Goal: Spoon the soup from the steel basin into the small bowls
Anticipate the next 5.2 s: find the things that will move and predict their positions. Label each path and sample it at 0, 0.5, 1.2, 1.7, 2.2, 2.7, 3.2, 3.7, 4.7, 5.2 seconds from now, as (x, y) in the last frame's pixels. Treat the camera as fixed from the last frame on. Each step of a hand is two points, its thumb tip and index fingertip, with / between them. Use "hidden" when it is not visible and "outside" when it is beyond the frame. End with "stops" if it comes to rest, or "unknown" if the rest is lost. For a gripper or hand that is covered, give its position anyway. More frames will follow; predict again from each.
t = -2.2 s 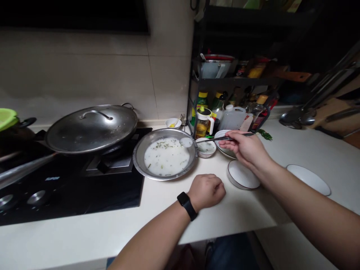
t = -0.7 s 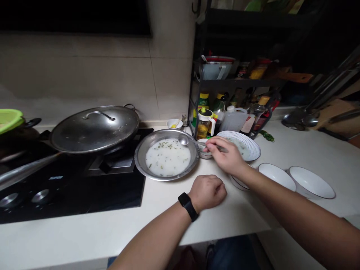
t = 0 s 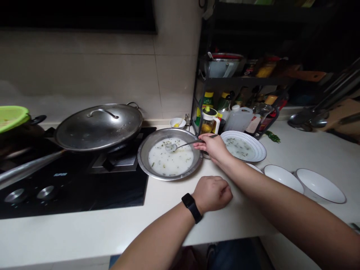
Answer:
long-handled steel spoon: (190, 143) (210, 137) (271, 144) (258, 143) (200, 150) (198, 150) (243, 137) (267, 147) (198, 154) (201, 148)
right hand: (198, 136)/(201, 135) (222, 130)/(224, 130) (287, 139)/(287, 139) (271, 159)/(265, 158) (206, 148)/(205, 152) (210, 141)/(211, 142) (258, 133)/(259, 132) (277, 150)/(274, 150) (202, 146)/(204, 149) (211, 139)/(214, 142)

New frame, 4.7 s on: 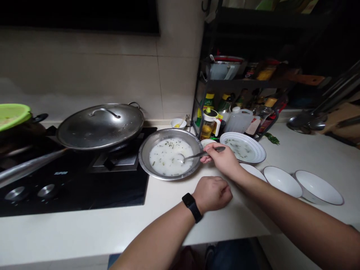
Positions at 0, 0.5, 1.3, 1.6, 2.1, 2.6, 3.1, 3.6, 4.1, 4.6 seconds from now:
long-handled steel spoon: (199, 154) (202, 149) (272, 143) (276, 147) (247, 142) (195, 143) (187, 146) (212, 139) (241, 142) (229, 154)
right hand: (203, 147)/(205, 150) (212, 140)/(215, 143) (289, 141)/(292, 140) (290, 145)/(287, 146) (263, 153)/(257, 154) (200, 144)/(197, 146) (197, 138)/(199, 137) (224, 132)/(227, 133) (252, 136)/(254, 138) (242, 169)/(235, 167)

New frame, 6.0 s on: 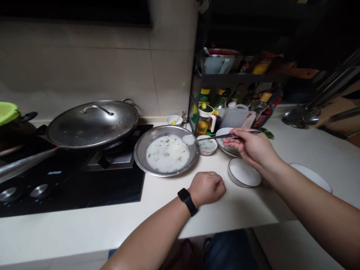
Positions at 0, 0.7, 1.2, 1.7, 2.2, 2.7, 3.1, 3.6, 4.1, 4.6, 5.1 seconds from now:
long-handled steel spoon: (218, 137) (261, 139) (236, 139) (197, 150) (196, 151) (243, 135) (265, 140) (242, 140) (224, 143) (224, 146) (231, 144)
right hand: (232, 132)/(232, 131) (272, 138)/(269, 139) (247, 151)/(241, 150) (203, 148)/(201, 151) (207, 142)/(209, 143) (260, 131)/(260, 130) (276, 137)/(274, 138) (252, 154)/(246, 152) (234, 147)/(229, 148) (232, 144)/(230, 147) (240, 138)/(243, 141)

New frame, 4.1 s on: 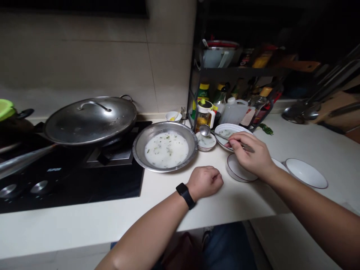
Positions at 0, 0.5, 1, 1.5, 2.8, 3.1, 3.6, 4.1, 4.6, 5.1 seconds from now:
long-handled steel spoon: (223, 138) (223, 141) (229, 139) (246, 130) (219, 135) (188, 144) (190, 144) (214, 130) (258, 132) (254, 136)
right hand: (232, 142)/(228, 143) (231, 140)/(229, 143) (239, 133)/(242, 136) (262, 125)/(263, 128) (232, 139)/(227, 141) (194, 142)/(193, 145) (201, 136)/(201, 136) (227, 124)/(228, 124) (273, 129)/(273, 127) (261, 149)/(256, 148)

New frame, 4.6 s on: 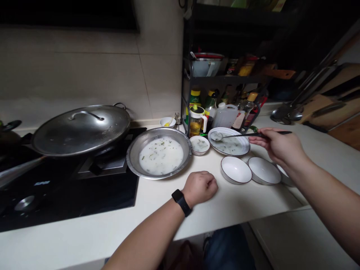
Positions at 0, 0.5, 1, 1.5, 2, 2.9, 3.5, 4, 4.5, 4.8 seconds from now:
long-handled steel spoon: (247, 135) (244, 139) (186, 146) (183, 149) (200, 138) (249, 137) (210, 140) (184, 150) (184, 150) (192, 142)
right hand: (260, 131)/(260, 130) (251, 152)/(246, 150) (191, 148)/(190, 150) (191, 141)/(193, 142) (210, 131)/(213, 132) (259, 138)/(256, 139) (223, 147)/(217, 149) (190, 146)/(189, 150) (193, 141)/(195, 143) (202, 134)/(204, 135)

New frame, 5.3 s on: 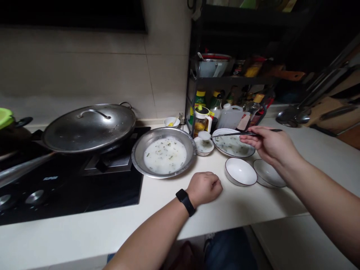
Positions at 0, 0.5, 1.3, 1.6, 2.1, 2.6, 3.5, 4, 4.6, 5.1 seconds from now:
long-handled steel spoon: (236, 133) (256, 136) (209, 143) (192, 150) (188, 153) (218, 135) (255, 143) (213, 144) (189, 155) (194, 146)
right hand: (249, 128)/(250, 129) (267, 133)/(265, 134) (220, 143)/(216, 147) (197, 145)/(198, 148) (198, 144)/(200, 145) (230, 130)/(231, 130) (261, 159)/(258, 156) (225, 146)/(221, 149) (197, 146)/(200, 148) (203, 138)/(204, 139)

